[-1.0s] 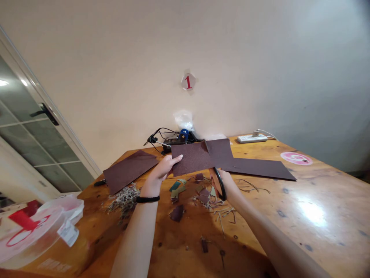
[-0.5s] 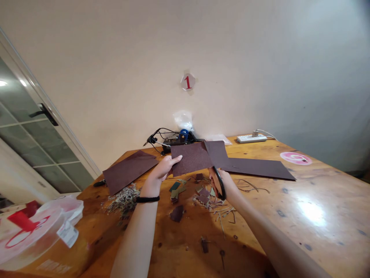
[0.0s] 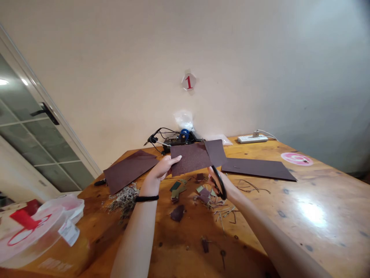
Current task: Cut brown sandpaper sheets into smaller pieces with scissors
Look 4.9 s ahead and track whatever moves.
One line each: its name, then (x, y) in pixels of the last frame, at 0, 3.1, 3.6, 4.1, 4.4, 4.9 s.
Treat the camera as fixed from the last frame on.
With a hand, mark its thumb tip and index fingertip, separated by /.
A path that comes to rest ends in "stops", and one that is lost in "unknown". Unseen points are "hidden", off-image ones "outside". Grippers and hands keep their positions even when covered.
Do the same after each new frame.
black-handled scissors: (216, 177) (243, 158) (242, 158) (240, 158) (232, 160) (231, 163)
brown sandpaper piece: (190, 158) (210, 167) (209, 164) (208, 159) (195, 160) (198, 176)
smaller brown sandpaper piece: (216, 153) hidden hidden (208, 173) stops
left hand: (186, 157)/(184, 159) (206, 161)/(206, 164) unknown
right hand: (206, 166)/(211, 177) (234, 150)/(236, 162) (234, 150)/(235, 161) (234, 149)/(234, 163) (219, 155)/(223, 164) (211, 167)/(222, 168)

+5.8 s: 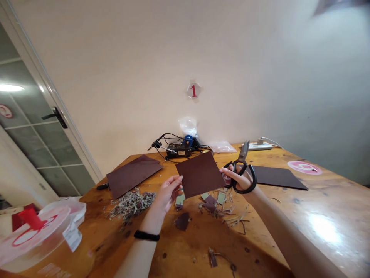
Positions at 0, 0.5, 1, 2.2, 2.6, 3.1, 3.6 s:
black-handled scissors: (241, 169) (239, 168) (238, 167) (235, 169) (229, 173) (230, 171) (236, 167)
brown sandpaper piece: (200, 175) (201, 173) (201, 173) (206, 196) (206, 211) (205, 210) (201, 190)
left hand: (185, 177)/(181, 179) (183, 175)/(183, 172) (187, 176)/(183, 176) (181, 173)/(188, 184) (199, 197)/(190, 201) (197, 193)/(188, 199) (190, 182)/(183, 189)
right hand: (222, 168)/(231, 173) (223, 171)/(232, 172) (217, 172)/(230, 173) (220, 182)/(230, 178) (215, 190)/(225, 185) (217, 184)/(227, 181) (220, 172)/(230, 176)

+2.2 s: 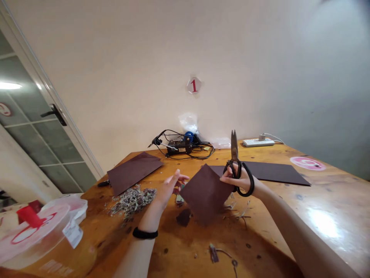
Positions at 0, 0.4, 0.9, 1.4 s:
black-handled scissors: (236, 165) (230, 169) (231, 168) (237, 163)
brown sandpaper piece: (206, 193) (207, 207) (206, 207) (201, 187)
left hand: (181, 170)/(188, 180) (199, 194)/(190, 198) (197, 190)/(188, 196) (190, 178)/(183, 186)
right hand: (221, 179)/(231, 174) (216, 187)/(226, 181) (218, 181)/(227, 178) (221, 169)/(230, 173)

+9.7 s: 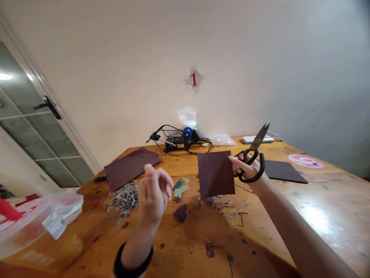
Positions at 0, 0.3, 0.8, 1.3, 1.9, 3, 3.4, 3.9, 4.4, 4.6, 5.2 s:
black-handled scissors: (253, 154) (251, 157) (248, 159) (246, 161) stops
left hand: (150, 168)/(170, 182) (189, 176)/(189, 182) (198, 187)/(195, 188) (198, 190)/(194, 190) (196, 189)/(193, 189) (198, 190)/(194, 191) stops
right hand: (229, 157)/(241, 161) (228, 157)/(239, 161) (226, 159)/(238, 163) (226, 158)/(235, 165) stops

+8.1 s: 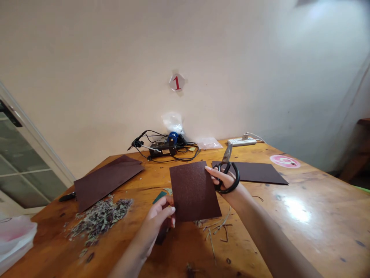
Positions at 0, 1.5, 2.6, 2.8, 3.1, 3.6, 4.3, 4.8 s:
black-handled scissors: (225, 168) (225, 161) (192, 192) stops
brown sandpaper piece: (194, 192) (180, 183) (172, 138) stops
left hand: (177, 206)/(175, 207) (169, 198)/(166, 198) (162, 156)/(158, 152) stops
right hand: (206, 167)/(216, 175) (202, 167)/(214, 170) (176, 193)/(184, 189) (177, 193)/(183, 189) (177, 192)/(183, 190) (178, 190)/(184, 190) (180, 188)/(187, 193) (178, 189)/(187, 193)

